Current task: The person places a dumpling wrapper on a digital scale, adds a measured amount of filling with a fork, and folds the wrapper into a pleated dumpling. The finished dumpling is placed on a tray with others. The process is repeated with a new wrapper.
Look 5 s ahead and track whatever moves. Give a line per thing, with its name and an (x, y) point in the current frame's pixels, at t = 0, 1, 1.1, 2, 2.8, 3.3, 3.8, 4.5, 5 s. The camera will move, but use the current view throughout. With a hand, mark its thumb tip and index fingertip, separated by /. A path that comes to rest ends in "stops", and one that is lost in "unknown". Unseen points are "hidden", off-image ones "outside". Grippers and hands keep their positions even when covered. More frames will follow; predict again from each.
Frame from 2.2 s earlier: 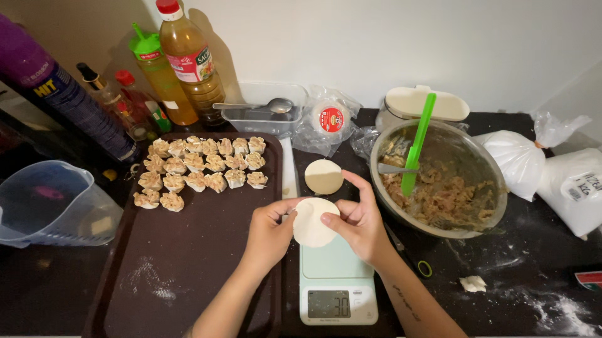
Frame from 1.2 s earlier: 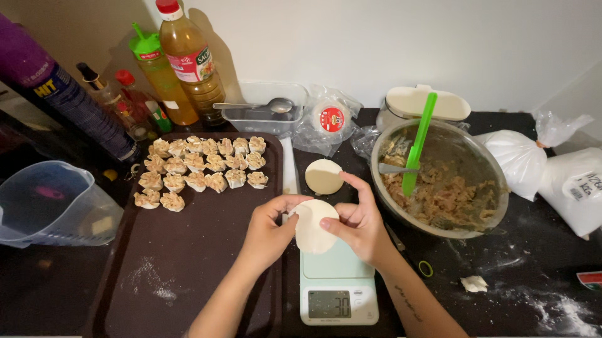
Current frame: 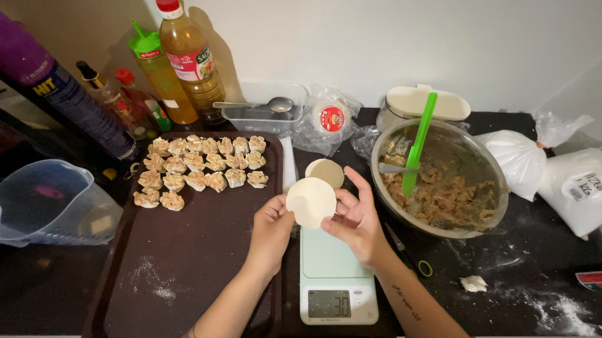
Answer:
round dumpling wrapper: (311, 202) (319, 215) (320, 217) (317, 220) (323, 223) (322, 228) (319, 227) (308, 221) (293, 196)
left hand: (298, 209)/(305, 204) (317, 219)/(315, 207) (312, 221)/(316, 209) (308, 217)/(313, 206) (298, 218)/(312, 205) (309, 217)/(318, 201) (314, 216)/(319, 205) (305, 219)/(307, 203) (300, 204)/(303, 202)
right hand: (323, 226)/(346, 171) (328, 216)/(348, 177) (328, 215)/(351, 176) (328, 217)/(351, 175) (334, 213)/(354, 180) (326, 218)/(349, 179) (325, 220)/(349, 182) (323, 221)/(342, 182) (318, 221)/(336, 182)

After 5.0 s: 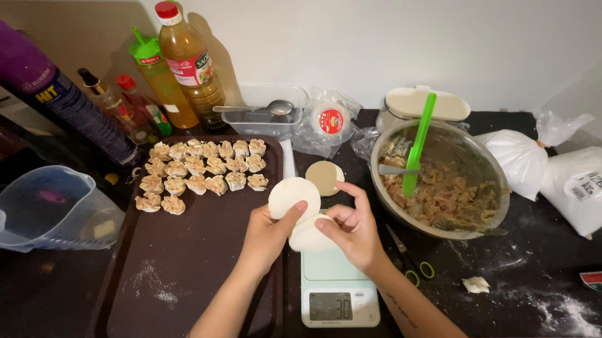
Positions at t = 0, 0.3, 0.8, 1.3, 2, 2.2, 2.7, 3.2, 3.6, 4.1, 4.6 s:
round dumpling wrapper: (293, 199) (288, 204) (276, 200) (290, 198) (343, 228) (356, 237) (416, 261) (429, 256) (414, 253) (389, 236) (380, 243)
round dumpling wrapper: (313, 234) (312, 234) (311, 229) (329, 179) (341, 179) stops
metal fork: hidden hidden hidden hidden hidden hidden (500, 213) (475, 209) (458, 194) (461, 189) (453, 218)
left hand: (301, 206)/(304, 204) (299, 200)/(301, 198) (287, 193)/(285, 191) (299, 214)/(300, 191) (326, 215)/(333, 197) (358, 238)/(359, 227) (416, 264)/(422, 251) (425, 259)/(426, 249) (414, 253)/(416, 242) (380, 222)/(387, 221) (359, 228)/(379, 224)
right hand: (319, 224)/(337, 184) (319, 223)/(335, 185) (320, 223)/(335, 186) (326, 191)/(335, 166) (357, 227)/(376, 199) (403, 237)/(421, 226) (518, 210)/(501, 205) (486, 198)/(468, 205) (497, 175)/(478, 185) (518, 172)/(501, 178) (501, 196)/(479, 206)

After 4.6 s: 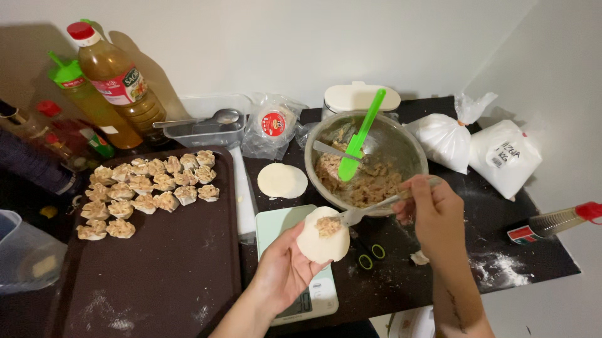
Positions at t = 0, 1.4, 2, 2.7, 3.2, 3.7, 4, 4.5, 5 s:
round dumpling wrapper: (324, 236) (293, 178) (297, 178) (326, 181) (319, 186) (324, 188) (301, 193) (272, 213) (280, 241)
metal fork: (384, 203) (354, 158) (360, 163) (377, 159) (387, 172) (382, 173) (375, 172) (331, 205) (317, 203)
left hand: (301, 225)/(322, 218) (258, 167)/(289, 161) (263, 168)/(293, 161) (284, 165)/(327, 166) (294, 176)/(314, 172) (300, 178)/(321, 172) (275, 187)/(293, 176) (243, 212)/(262, 199) (260, 223)/(285, 224)
right hand: (419, 177)/(404, 188) (377, 144)/(367, 148) (386, 148)/(372, 154) (422, 145)/(410, 149) (429, 153)/(414, 161) (422, 154)/(406, 164) (420, 159)/(405, 166) (370, 186)/(360, 194) (343, 172)/(334, 189)

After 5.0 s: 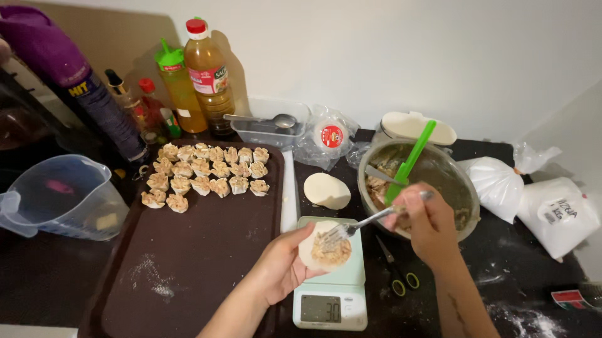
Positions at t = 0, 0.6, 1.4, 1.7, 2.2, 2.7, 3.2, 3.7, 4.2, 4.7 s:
round dumpling wrapper: (325, 247) (316, 246) (311, 238) (309, 244) (312, 246) (330, 254) (330, 254) (330, 254) (313, 250) (301, 245)
metal fork: (374, 218) (380, 217) (367, 265) (376, 252) (392, 256) (422, 259) (417, 264) (423, 265) (457, 234) (415, 186)
left hand: (312, 226)/(333, 232) (301, 228)/(326, 232) (284, 223)/(313, 209) (285, 226)/(318, 212) (288, 225)/(318, 212) (299, 213)/(299, 203) (289, 223)/(290, 211) (314, 238)/(305, 221) (299, 237)/(298, 226) (290, 228)/(292, 240)
right hand: (408, 194)/(393, 208) (418, 192)/(405, 207) (404, 262)/(388, 270) (419, 246)/(406, 253) (434, 250)/(429, 253) (469, 257)/(452, 262) (466, 261)/(455, 264) (474, 263)/(460, 268) (498, 240)/(495, 241) (417, 183)/(410, 190)

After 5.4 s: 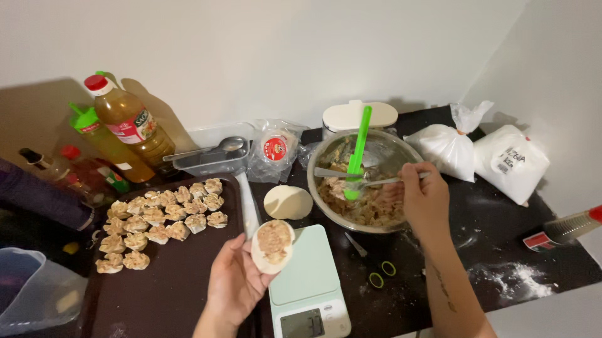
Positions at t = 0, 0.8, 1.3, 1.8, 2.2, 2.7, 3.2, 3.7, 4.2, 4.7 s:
round dumpling wrapper: (273, 246) (301, 230) (277, 245) (272, 256) (263, 257) (271, 253) (268, 254) (290, 270) (288, 275) (284, 265)
metal fork: (386, 181) (364, 234) (341, 260) (341, 241) (350, 241) (339, 243) (333, 268) (338, 232) (353, 225) (335, 268)
left hand: (245, 237)/(266, 234) (261, 236)/(296, 213) (236, 253)/(275, 221) (224, 254)/(278, 225) (213, 262)/(267, 229) (222, 268)/(266, 228) (215, 268)/(266, 230) (237, 252)/(302, 244) (235, 255)/(297, 248) (224, 263)/(285, 235)
right hand: (408, 164)/(402, 176) (393, 222)/(386, 236) (371, 248)/(364, 259) (375, 224)/(369, 230) (379, 220)/(374, 229) (379, 236)/(367, 242) (357, 259)/(346, 270) (361, 205)/(359, 222) (380, 195)/(373, 207) (358, 259)/(351, 268)

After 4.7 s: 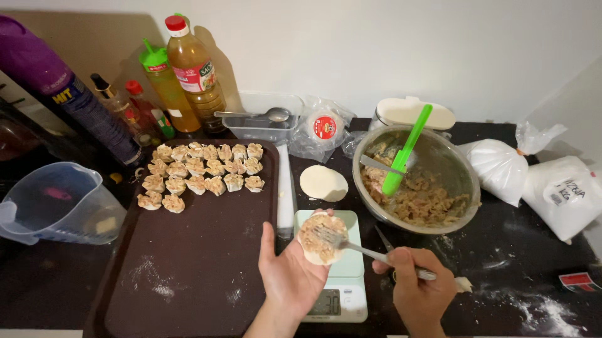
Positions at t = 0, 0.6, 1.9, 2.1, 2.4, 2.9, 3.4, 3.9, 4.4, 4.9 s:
round dumpling wrapper: (323, 238) (321, 242) (313, 236) (312, 237) (322, 242) (318, 244) (315, 245) (325, 256) (316, 243) (311, 240)
metal fork: (372, 253) (366, 271) (376, 265) (398, 263) (403, 250) (371, 278) (374, 282) (411, 250) (381, 285) (402, 272)
left hand: (266, 223)/(326, 211) (294, 230)/(319, 220) (288, 231)/(312, 215) (288, 232)/(310, 218) (298, 232)/(321, 221) (293, 234)/(317, 218) (291, 235)/(316, 223) (303, 234)/(332, 226) (290, 234)/(316, 219) (286, 227)/(310, 218)
right hand: (399, 250)/(388, 258) (396, 296)/(390, 290) (414, 262)/(403, 271) (444, 259)/(426, 268) (438, 243)/(429, 249) (401, 282)/(386, 288) (401, 281)/(389, 290) (461, 232)/(441, 246) (414, 283)/(396, 295) (435, 274)/(418, 278)

